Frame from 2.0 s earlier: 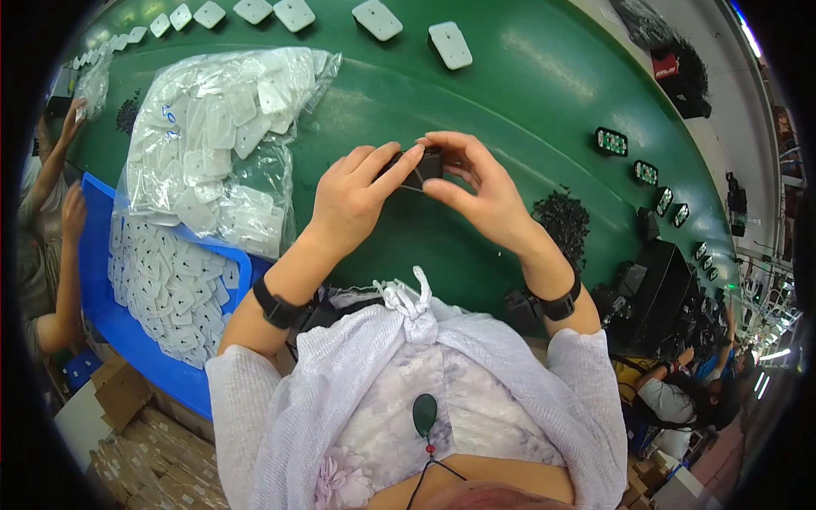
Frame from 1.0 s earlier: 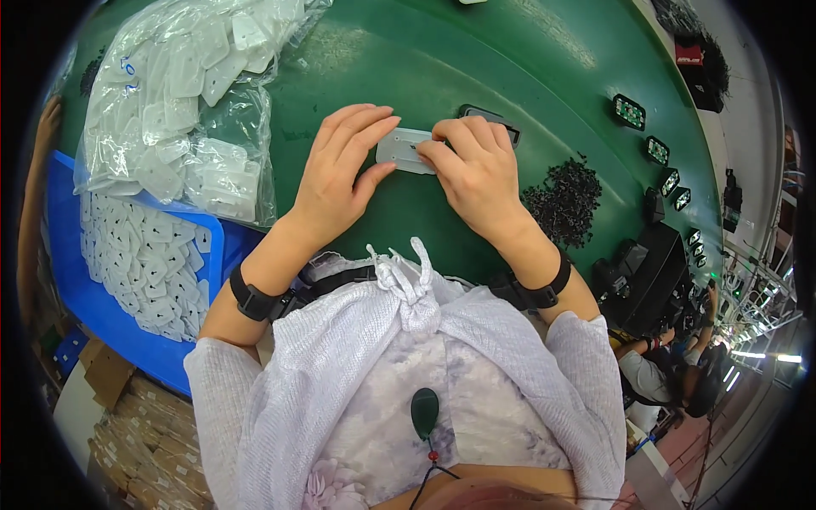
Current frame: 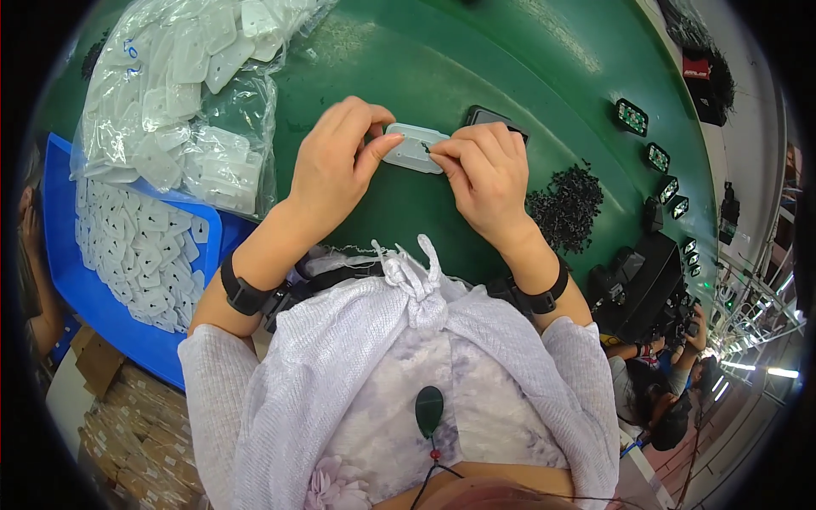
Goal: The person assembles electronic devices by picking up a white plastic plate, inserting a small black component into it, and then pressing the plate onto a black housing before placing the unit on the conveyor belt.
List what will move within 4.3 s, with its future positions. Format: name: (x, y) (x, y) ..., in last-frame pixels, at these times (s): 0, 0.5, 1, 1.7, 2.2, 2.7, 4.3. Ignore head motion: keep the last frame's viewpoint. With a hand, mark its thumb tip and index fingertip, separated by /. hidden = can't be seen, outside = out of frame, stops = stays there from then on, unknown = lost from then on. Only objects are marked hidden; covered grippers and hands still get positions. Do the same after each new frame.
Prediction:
black device housing: (495, 122) (495, 122) (462, 136) (415, 149) (423, 116) (444, 128) (515, 125)
white plastic plate: (416, 148) (413, 147) (413, 148) (415, 141) (417, 136) (438, 145) (420, 141)
black device housing: (631, 117) (631, 117) (631, 117) (631, 117) (631, 117) (631, 117) (608, 93)
left hand: (398, 139)/(389, 127) (387, 156)/(398, 123) (364, 139)/(381, 112) (372, 169)/(397, 126) (410, 132)/(400, 109) (429, 132)/(421, 125) (392, 151)/(419, 109)
right hand: (436, 158)/(442, 151) (439, 161)/(436, 148) (471, 163)/(476, 120) (431, 170)/(417, 133) (446, 130)/(427, 101) (459, 149)/(446, 108) (608, 106)/(614, 75)

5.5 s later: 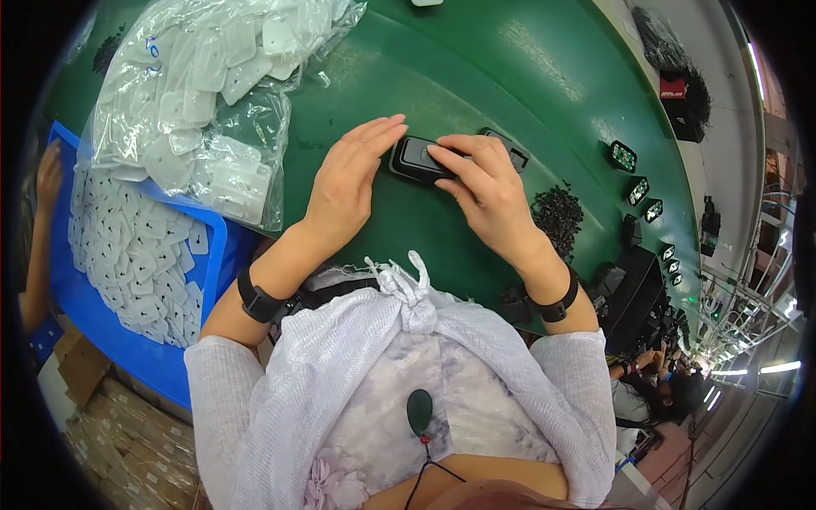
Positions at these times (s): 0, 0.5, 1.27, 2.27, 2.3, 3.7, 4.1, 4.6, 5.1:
white plastic plate: hidden hidden (453, 163) (519, 55) (517, 54) (514, 35) stops
black device housing: (422, 159) (423, 160) (446, 138) (519, 46) (517, 45) (473, 33) stops
white plastic plate: hidden hidden hidden hidden hidden (395, 146) (419, 148) (449, 186) (436, 187)
small black component: hidden hidden hidden hidden hidden hidden (511, 165) (481, 157) (455, 156)
left hand: (370, 159)/(402, 128) (379, 177)/(410, 142) (431, 163)/(426, 156) (270, 62)/(277, 21) (267, 62)/(273, 22) (380, 144)/(383, 123) (407, 145)/(430, 109) (461, 169)/(461, 154) (431, 154)/(451, 141)
right hand: (445, 183)/(436, 149) (442, 186)/(423, 157) (459, 159)/(461, 118) (516, 47)/(508, 30) (511, 46)/(502, 29) (571, 178)/(575, 167) (526, 164)/(527, 153) (490, 158)/(493, 132) (463, 165)/(464, 160)

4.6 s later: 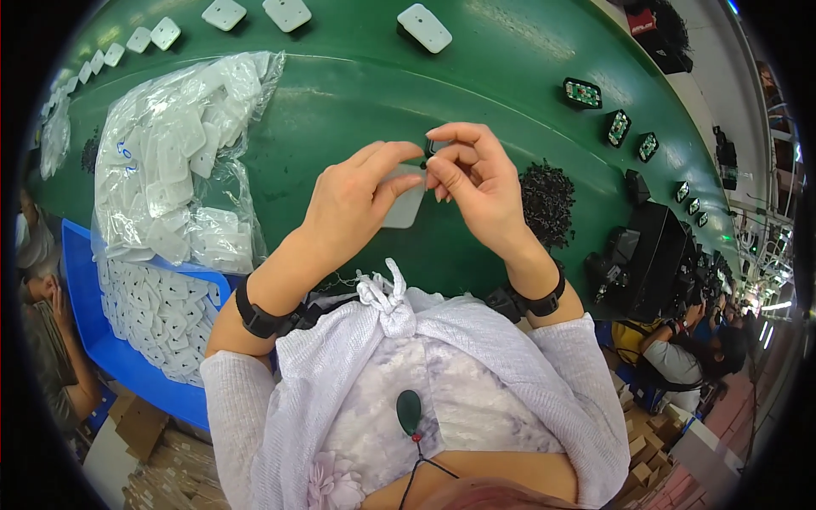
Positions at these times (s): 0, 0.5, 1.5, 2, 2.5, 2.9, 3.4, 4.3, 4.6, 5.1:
black device housing: (437, 148) (437, 148) (437, 148) (437, 148) (463, 134) (409, 149) (408, 160) (384, 160) (391, 153) (393, 142)
white plastic plate: (403, 200) (391, 205) (377, 175) (390, 178) (361, 147) (371, 168) (371, 168) hidden hidden (405, 161)
small black component: (425, 163) (399, 170) (375, 180) (380, 177) (357, 146) hidden hidden hidden hidden hidden
left hand: (411, 180)/(406, 166) (378, 175)/(392, 156) (362, 181)/(365, 183) (355, 175)/(367, 165) (356, 154)/(348, 122) (389, 173)/(380, 127) (402, 173)/(394, 137) (347, 184)/(370, 152) (367, 176)/(373, 137) (380, 172)/(386, 164)
right hand: (433, 161)/(432, 134) (408, 177)/(410, 172) (394, 182)/(414, 168) (386, 192)/(401, 175) (472, 143)/(475, 113) (443, 145)/(419, 121) (441, 155)/(413, 138) (402, 178)/(380, 153) (401, 160)/(390, 133) (407, 157)/(410, 121)

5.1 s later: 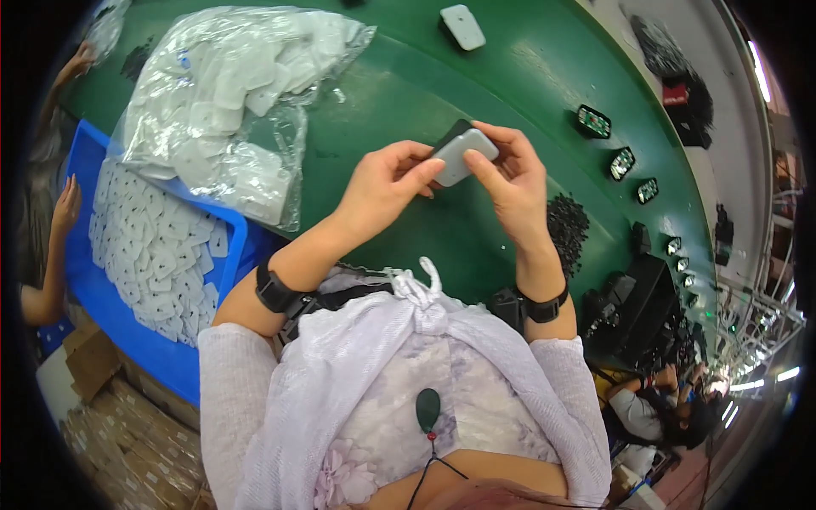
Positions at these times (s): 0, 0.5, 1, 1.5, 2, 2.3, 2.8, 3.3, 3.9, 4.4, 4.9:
black device housing: (456, 138) (542, 76) (510, 80) (480, 62) stops
white plastic plate: (464, 157) (541, 93) (516, 72) (488, 51) stops
white plastic plate: hidden hidden hidden (227, 104) (226, 74) (426, 163) (459, 198) (464, 151) (462, 149) (462, 173) (392, 146)
black device housing: (593, 122) (593, 122) (593, 122) (593, 122) (593, 122) (593, 122) (593, 122) (593, 122) (593, 122) (593, 122) (561, 95)
small black component: hidden hidden hidden hidden hidden (549, 172) (472, 167) (459, 156) (458, 156) (421, 146) (391, 138)
left hand: (438, 160)/(439, 158) (252, 84)/(254, 64) (247, 72)/(235, 40) (240, 77)/(218, 59) (228, 69)/(219, 55) (418, 155)/(425, 140) (465, 171)/(472, 166) (450, 158)/(456, 144) (449, 153)/(450, 153) (449, 173)/(446, 175) (383, 119)/(389, 104)
right hand: (468, 154)/(474, 125) (545, 86)/(538, 56) (516, 63)/(504, 45) (581, 176)/(587, 173) (559, 186)/(559, 171) (550, 170)/(560, 165) (483, 171)/(489, 161) (469, 164)/(478, 164) (457, 163)/(475, 159) (455, 178)/(470, 171) (544, 114)/(554, 94)

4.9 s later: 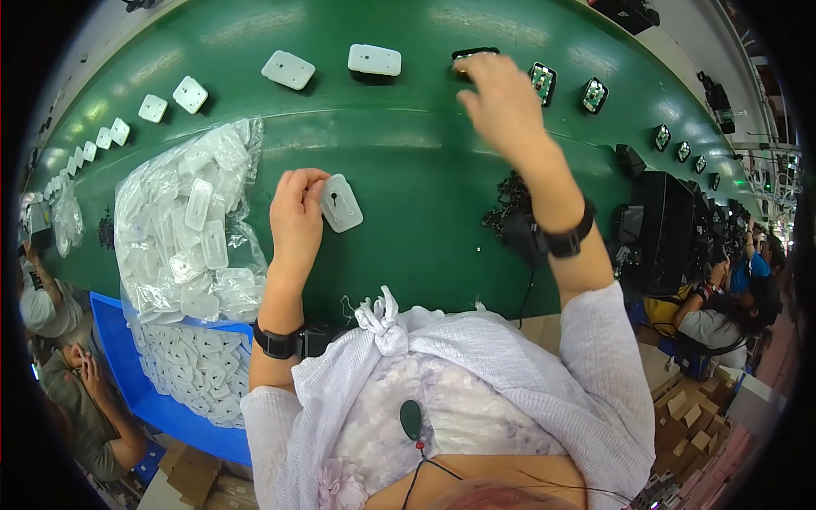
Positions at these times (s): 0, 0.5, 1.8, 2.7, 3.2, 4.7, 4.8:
white plastic plate: (339, 203) (350, 187) hidden (373, 185) (367, 186) (394, 79) (394, 79)
black device housing: (476, 61) (437, 118) (369, 193) (357, 173) (349, 173) (390, 94) (390, 94)
small black component: (334, 196) (353, 182) hidden hidden hidden hidden hidden
left hand: (318, 184)/(316, 167) (351, 214)/(336, 177) (336, 218)/(350, 182) (355, 204)/(355, 191) (345, 220)/(337, 204) (365, 207)/(359, 192) (372, 211)/(367, 195)
right hand: (463, 94)/(461, 68) (429, 134)/(434, 96) (390, 202)/(364, 179) (376, 183)/(362, 151) (366, 184)/(357, 147) (532, 222)/(547, 199) (531, 216)/(544, 196)

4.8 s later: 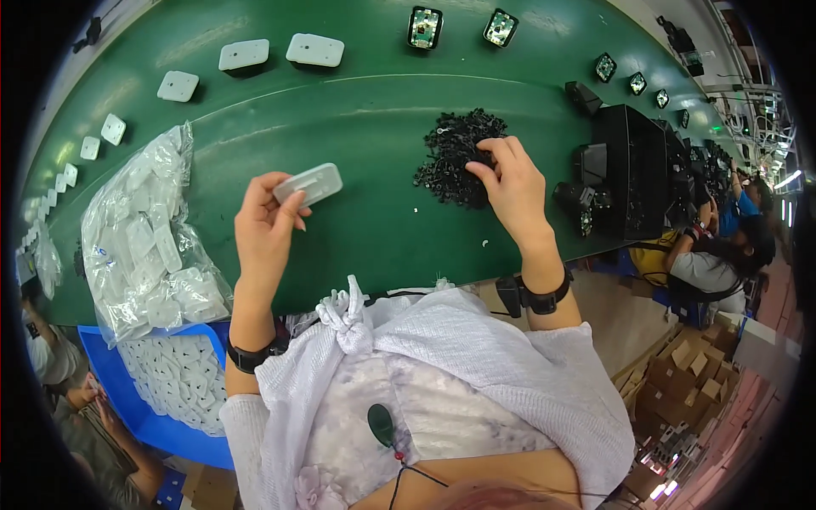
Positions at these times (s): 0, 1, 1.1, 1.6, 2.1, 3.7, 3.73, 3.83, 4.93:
white plastic plate: (309, 186) (313, 192) (302, 184) (303, 194) (302, 192) (261, 203) (255, 205) (242, 212) (273, 200)
black device housing: (569, 196) (569, 196) (569, 196) (569, 196) (569, 196) (569, 196) (569, 196) (557, 194) (347, 169)
small black component: hidden (326, 177) (322, 179) (304, 191) (307, 182) (253, 200) (246, 201) (235, 206) (273, 196)
left hand: (296, 192)/(289, 178) (301, 196)/(301, 171) (304, 202)/(305, 176) (296, 199)/(295, 188) (296, 200)/(297, 184) (240, 190)/(244, 182) (229, 191)/(235, 186) (220, 191)/(226, 185) (272, 220)/(257, 190)
right hand: (473, 170)/(484, 146) (327, 182)/(334, 155) (318, 188)/(324, 159) (319, 195)/(318, 184) (320, 182)/(320, 175) (429, 125)/(450, 100) (465, 109)/(490, 85) (545, 165)/(560, 129) (378, 165)/(330, 138)

